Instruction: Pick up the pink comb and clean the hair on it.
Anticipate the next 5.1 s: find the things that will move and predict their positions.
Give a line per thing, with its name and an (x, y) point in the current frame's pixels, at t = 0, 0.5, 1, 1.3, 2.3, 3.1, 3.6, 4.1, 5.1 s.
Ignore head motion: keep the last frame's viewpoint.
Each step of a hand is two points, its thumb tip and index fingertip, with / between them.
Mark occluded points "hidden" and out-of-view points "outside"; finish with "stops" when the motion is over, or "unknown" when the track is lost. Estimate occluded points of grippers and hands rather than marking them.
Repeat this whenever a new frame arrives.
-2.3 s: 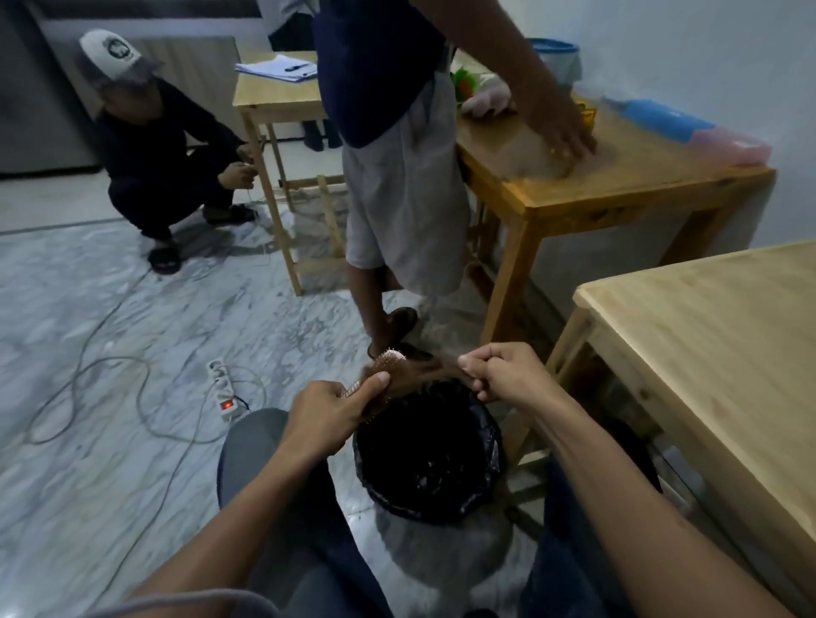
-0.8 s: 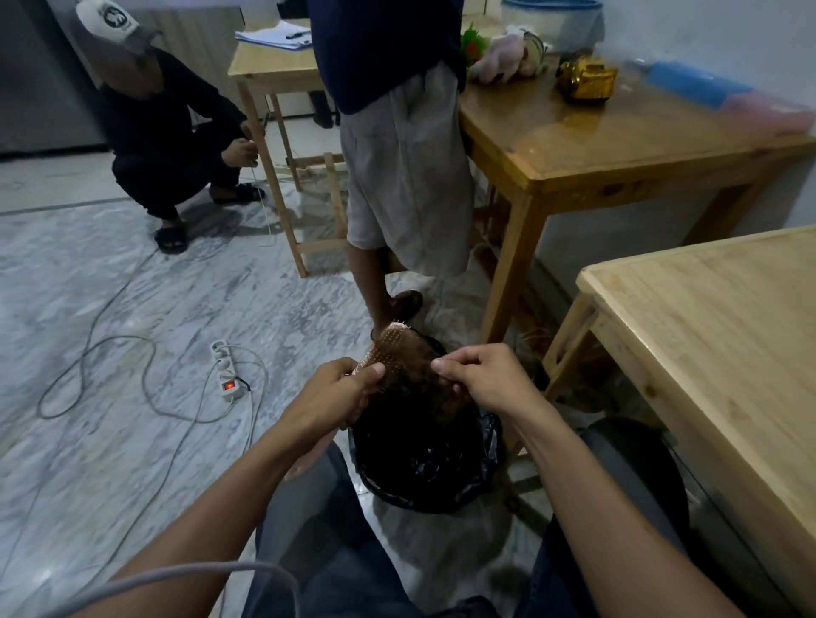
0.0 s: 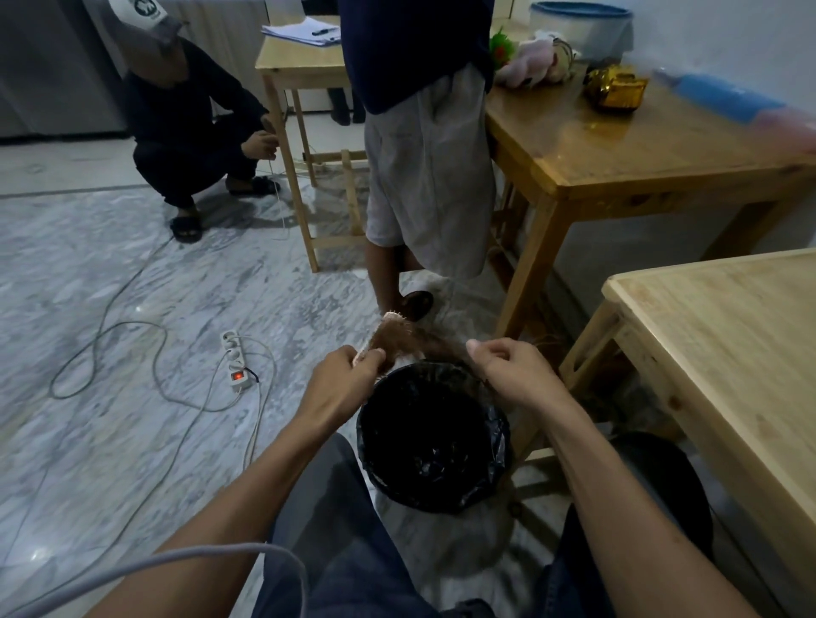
pink hairbrush: (370, 353) (352, 357) (387, 339) (378, 342) (374, 347) (391, 351) (386, 347) (377, 352) (391, 360)
left hand: (380, 343)/(363, 375) (371, 332)/(347, 379) (411, 325)/(375, 367) (387, 319)/(361, 367) (391, 319)/(379, 347) (404, 328)/(409, 351) (392, 326)/(387, 349) (382, 326)/(391, 346) (400, 325)/(405, 353)
right hand: (471, 337)/(472, 350) (455, 352)/(459, 376) (447, 320)/(446, 319) (427, 358)/(434, 377) (434, 361)/(433, 362) (431, 343)/(429, 358) (453, 346)/(456, 331) (441, 355)/(437, 371) (477, 367)/(456, 358)

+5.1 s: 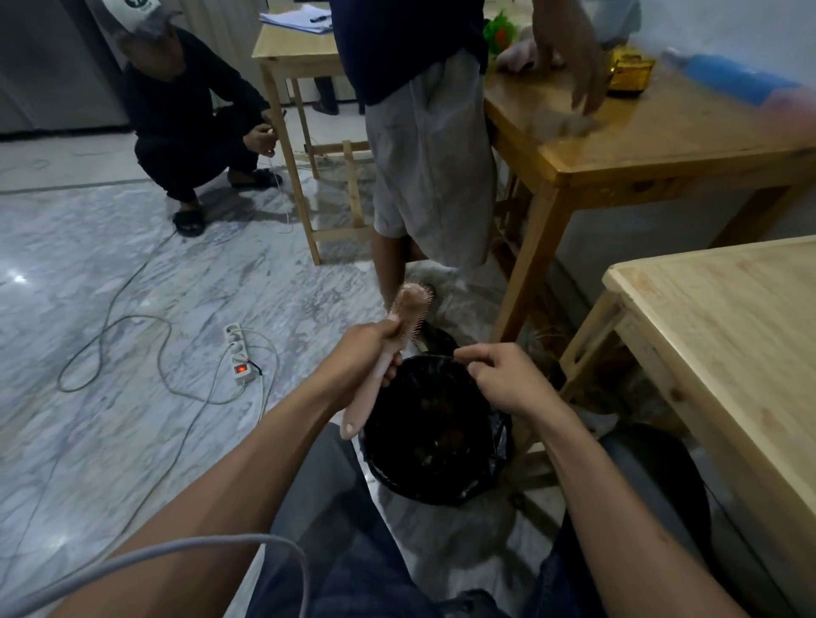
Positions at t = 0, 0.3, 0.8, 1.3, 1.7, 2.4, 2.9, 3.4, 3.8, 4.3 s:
pink hairbrush: (388, 353) (397, 360) (359, 352) (390, 353) (383, 342) (351, 345) (392, 342) (359, 340) (331, 342) (402, 352)
left hand: (396, 318)/(401, 346) (399, 320)/(415, 355) (353, 339)/(370, 344) (394, 320)/(397, 351) (382, 317)/(378, 337) (342, 325)/(359, 353) (409, 333)/(388, 355) (367, 316)/(364, 349) (336, 323)/(344, 345) (408, 347)/(416, 357)
right hand: (475, 359)/(454, 351) (453, 329)/(457, 355) (456, 345)/(458, 361) (450, 359)/(457, 319) (445, 349)/(438, 354) (454, 327)/(439, 325) (432, 320)/(451, 319) (449, 335)/(450, 340) (491, 325)/(487, 333) (435, 337)/(446, 312)

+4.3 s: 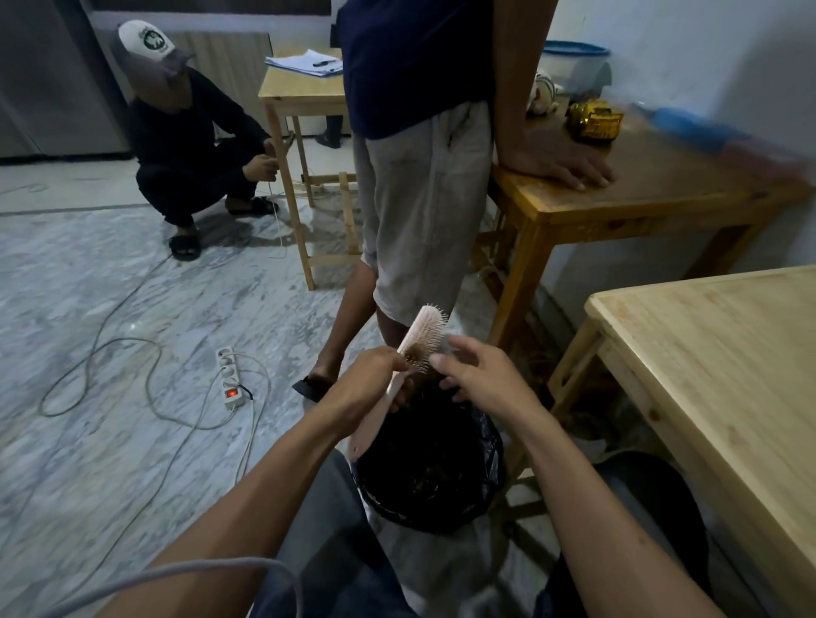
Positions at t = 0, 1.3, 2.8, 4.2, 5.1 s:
pink hairbrush: (399, 373) (415, 353) (385, 352) (414, 362) (419, 356)
left hand: (404, 369)/(412, 378) (412, 350)/(421, 354) (378, 350)/(378, 354) (413, 358)/(421, 346) (399, 378)/(425, 352)
right hand: (431, 359)/(440, 336) (441, 349)/(437, 364) (461, 367)/(450, 362) (445, 346)/(444, 359) (436, 357)/(428, 356)

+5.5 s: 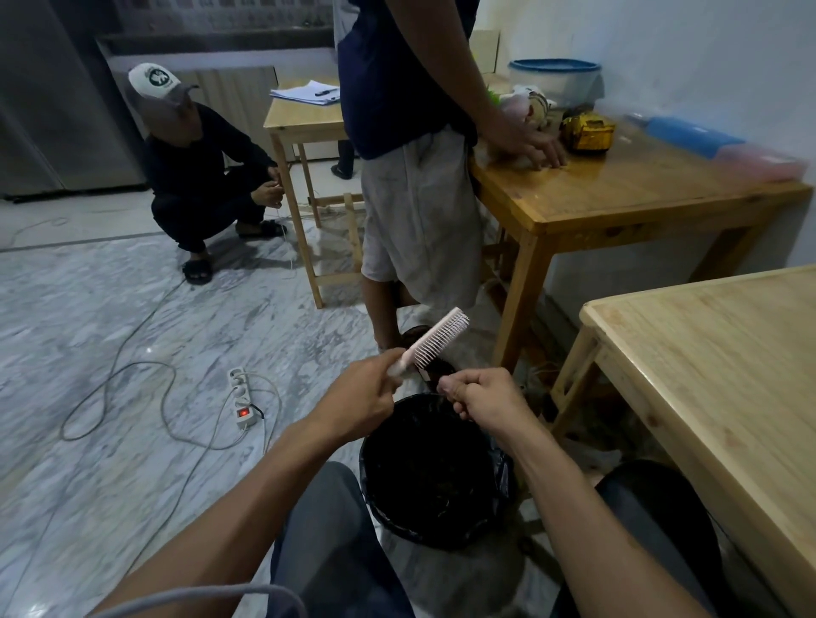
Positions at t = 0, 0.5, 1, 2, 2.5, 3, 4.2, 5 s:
pink hairbrush: (405, 362) (394, 360) (408, 365) (416, 382) (385, 371) (407, 380) (659, 285) outside
left hand: (395, 373)/(412, 356) (388, 378)/(394, 361) (405, 357)/(400, 380) (414, 385)/(413, 386) (377, 371)/(376, 400) (395, 381)/(398, 394) (654, 306)/(654, 293) outside
right hand: (442, 381)/(438, 392) (476, 407)/(460, 383) (444, 343)/(438, 359) (449, 361)/(452, 366) (477, 358)/(460, 386) (458, 361)/(455, 351) (783, 230)/(777, 239) outside

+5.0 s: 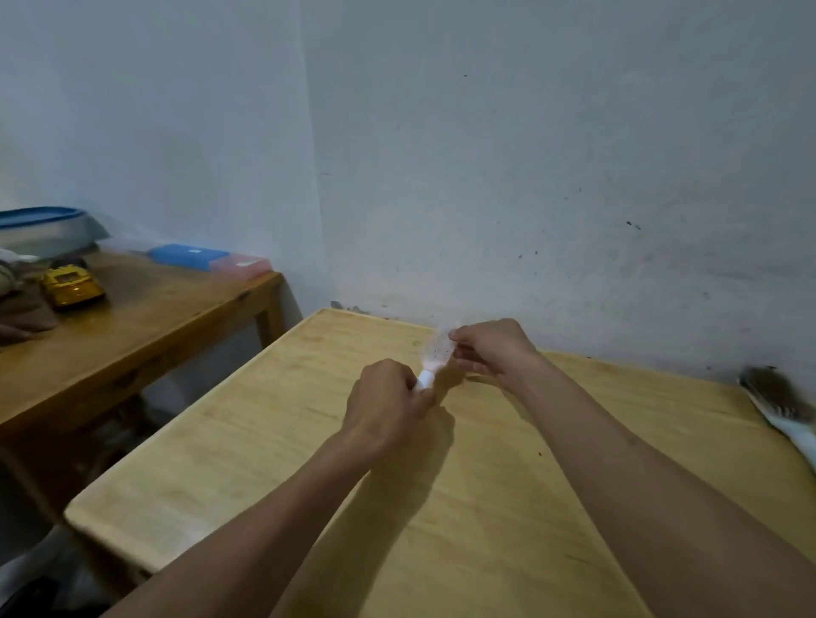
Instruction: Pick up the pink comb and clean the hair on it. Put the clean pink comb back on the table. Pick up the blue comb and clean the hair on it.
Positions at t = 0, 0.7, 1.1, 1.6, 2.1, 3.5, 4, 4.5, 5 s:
pink hairbrush: (427, 373) (444, 361) (415, 395) (457, 364) (457, 364) hidden hidden hidden hidden
light blue hairbrush: (793, 427) (793, 427) (793, 427) outside (775, 413) outside outside outside outside
left hand: (429, 387)/(417, 400) (448, 369)/(435, 383) (509, 361)/(477, 342) outside/(771, 473) (771, 424)/(723, 409) outside outside outside outside
right hand: (449, 337)/(455, 342) (468, 330)/(470, 341) (561, 313)/(567, 316) (752, 379)/(811, 397) (701, 364)/(707, 373) outside outside outside outside

